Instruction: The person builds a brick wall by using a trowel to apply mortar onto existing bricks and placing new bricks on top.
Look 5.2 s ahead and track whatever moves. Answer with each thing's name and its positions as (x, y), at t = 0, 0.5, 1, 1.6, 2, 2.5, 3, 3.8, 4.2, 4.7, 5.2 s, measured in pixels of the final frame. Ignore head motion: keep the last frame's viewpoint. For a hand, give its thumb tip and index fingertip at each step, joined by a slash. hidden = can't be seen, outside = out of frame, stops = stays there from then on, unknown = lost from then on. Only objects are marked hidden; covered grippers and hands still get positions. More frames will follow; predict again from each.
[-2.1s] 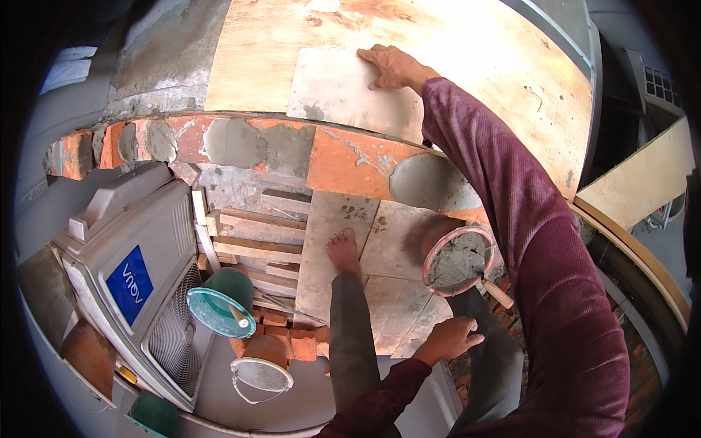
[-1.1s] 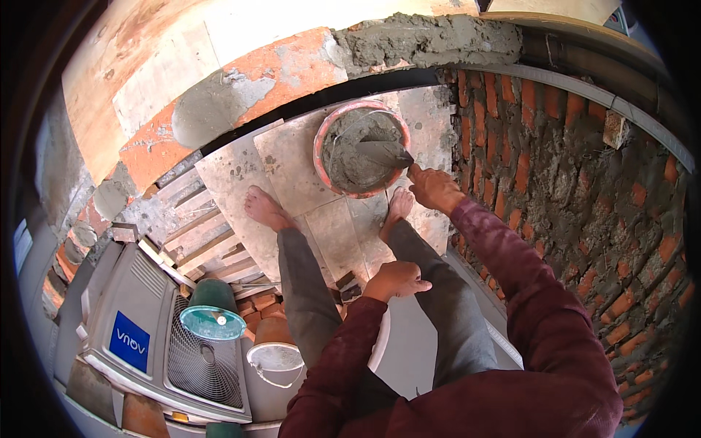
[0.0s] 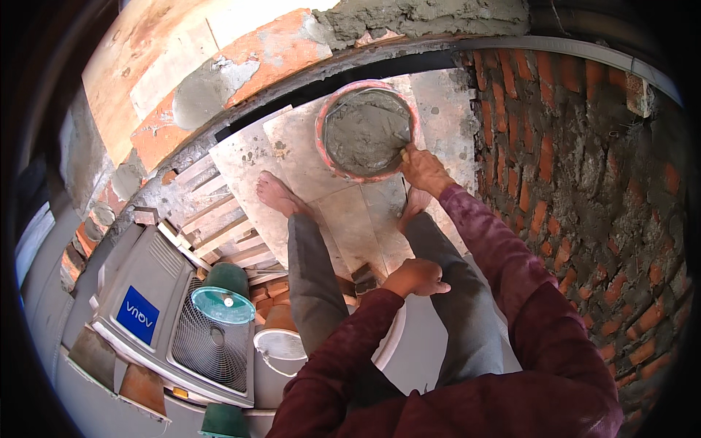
steel trowel with wooden handle: (399, 150) (369, 160) (407, 166) (395, 14) (392, 62) (365, 52) (496, 30) outside (420, 126) (392, 140) (392, 147)
left hand: (446, 289)/(425, 287) (435, 300)/(420, 295) (436, 293)/(423, 287) (446, 279)/(429, 278) (433, 279)/(419, 276) (251, 158)/(237, 152) (184, 95)/(152, 104) (187, 87)/(159, 90) (172, 96)/(142, 94) (171, 90)/(137, 95) (169, 85)/(137, 91)
right hand: (403, 165)/(408, 156) (370, 192)/(371, 186) (440, 207)/(437, 195) (444, 75)/(440, 52) (424, 107)/(434, 102) (407, 102)/(416, 98) (526, 100)/(526, 86) (493, 19)/(488, 9) (466, 160)/(473, 149) (406, 156)/(408, 149) (403, 167)/(401, 159)

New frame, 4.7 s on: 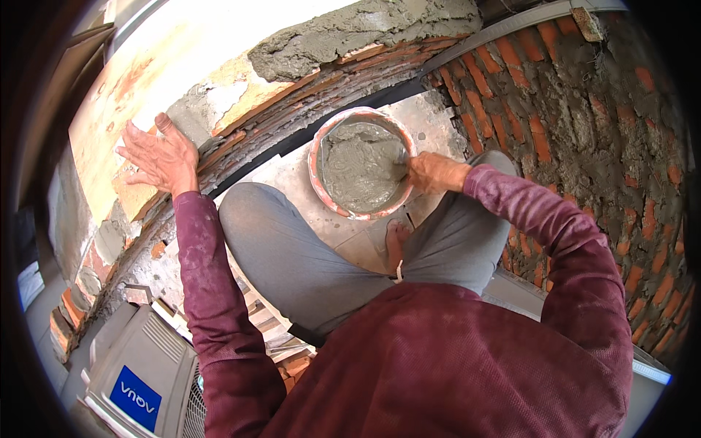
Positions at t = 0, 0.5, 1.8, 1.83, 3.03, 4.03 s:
steel trowel with wooden handle: (398, 168) (400, 173) (294, 111) (286, 113) (385, 125) (413, 162)
left hand: (166, 113)/(130, 123) (164, 109)/(130, 119) (146, 131)/(127, 134) stops
right hand: (416, 181)/(416, 175) (416, 192)/(411, 185) (334, 154)/(329, 145) (326, 158)/(322, 147) (413, 138)/(417, 130) (451, 162)/(451, 167)

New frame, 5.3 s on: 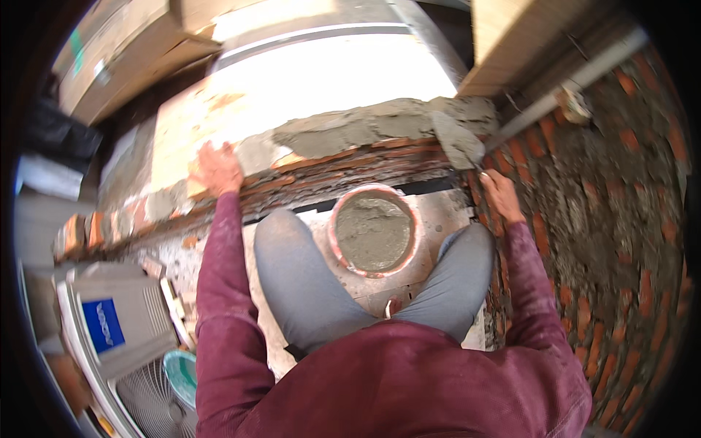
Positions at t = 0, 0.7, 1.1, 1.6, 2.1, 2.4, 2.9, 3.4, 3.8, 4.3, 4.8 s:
steel trowel with wooden handle: (461, 146) (412, 215) (397, 214) (407, 213) (409, 217) (411, 219) (413, 223) (372, 223) (388, 220) (392, 228) (395, 224)
left hand: (238, 137)/(220, 136) (313, 377)/(312, 376) outside/(277, 434) outside unknown
right hand: (493, 179)/(492, 179) (455, 216)/(454, 207) (422, 207)/(430, 206) (411, 211)/(418, 205) (409, 216)/(416, 205) (407, 221)/(414, 206) (415, 223)/(419, 217) (389, 230)/(395, 230) (412, 218)/(412, 216) (406, 221)/(410, 217) (408, 231)/(408, 226)

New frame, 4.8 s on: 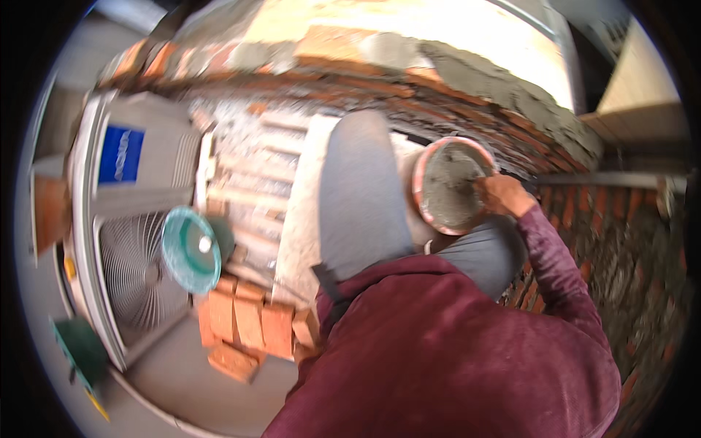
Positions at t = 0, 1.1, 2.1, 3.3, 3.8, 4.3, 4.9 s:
red brick with gray stains: (307, 326) (298, 235) (307, 235) stops
red brick with a dark end: (318, 383) (318, 383) (324, 366) hidden (280, 229) (287, 236) (287, 236)
left hand: (310, 342)/(292, 339) (300, 241)/(275, 240) (366, 350)/(340, 350) (350, 125)/(326, 92) (263, 206)/(231, 208) (190, 269)/(190, 269) (62, 365)/(69, 377)
right hand: (478, 199)/(479, 194) (482, 193)/(481, 185) (496, 180)/(491, 174) (425, 182)/(433, 188) (459, 217)/(456, 206) (478, 191)/(475, 188) (486, 187)/(481, 185)

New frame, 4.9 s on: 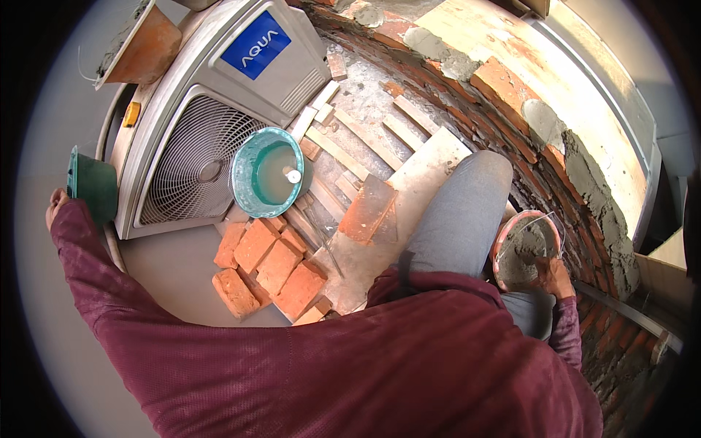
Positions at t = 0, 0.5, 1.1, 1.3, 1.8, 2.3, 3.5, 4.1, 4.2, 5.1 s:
steel trowel with wooden handle: (530, 256) (534, 266) (538, 278) (538, 278) (538, 278) (538, 278) (538, 278) (538, 278) (538, 278) (557, 313)
red brick with a dark end: (367, 208) (367, 208) (367, 208) (367, 208) (364, 206) (386, 134) (378, 154) (385, 125) (382, 109) (638, 267)
hatchet with dark metal handle: hidden hidden (390, 136) (504, 107) (552, 110) (452, 100) (415, 108) hidden hidden hidden
right hand: (544, 267)/(540, 263) (536, 255)/(535, 244) (447, 185)/(448, 176) (529, 173)/(522, 163) (543, 166)/(545, 153) (472, 138)/(474, 136) (435, 140)/(445, 145) (456, 211)/(456, 205) (475, 213)/(476, 207) (547, 333)/(548, 332)

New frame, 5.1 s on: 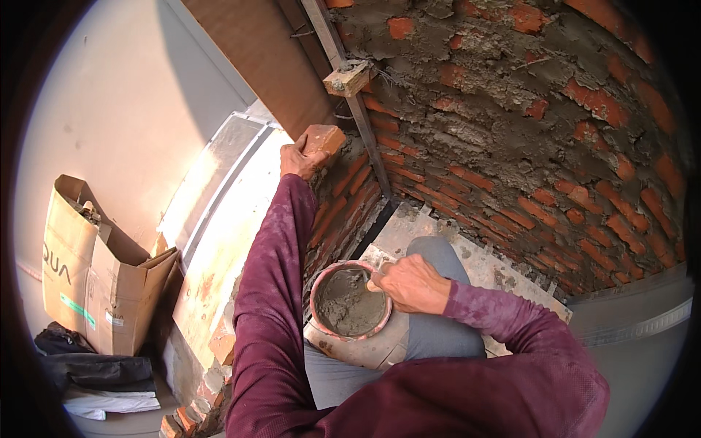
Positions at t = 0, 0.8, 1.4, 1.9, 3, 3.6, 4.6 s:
steel trowel with wooden handle: (369, 285) (439, 209) (416, 149) (327, 95) (324, 90) (325, 93) (332, 104)
red brick with a dark end: (322, 142) (343, 141) (347, 139) (345, 137) (345, 133) (349, 134) (353, 135)
left hand: (329, 154)/(306, 135) (352, 152)/(330, 136) (354, 154)/(336, 135) (349, 156)/(335, 138) (349, 153)/(340, 139) stops
right hand: (392, 289)/(393, 284) (488, 246)/(490, 224) (461, 210)/(465, 180) (343, 154)/(349, 127) (319, 108)/(327, 98) (313, 105)/(322, 95) (321, 109)/(329, 100)

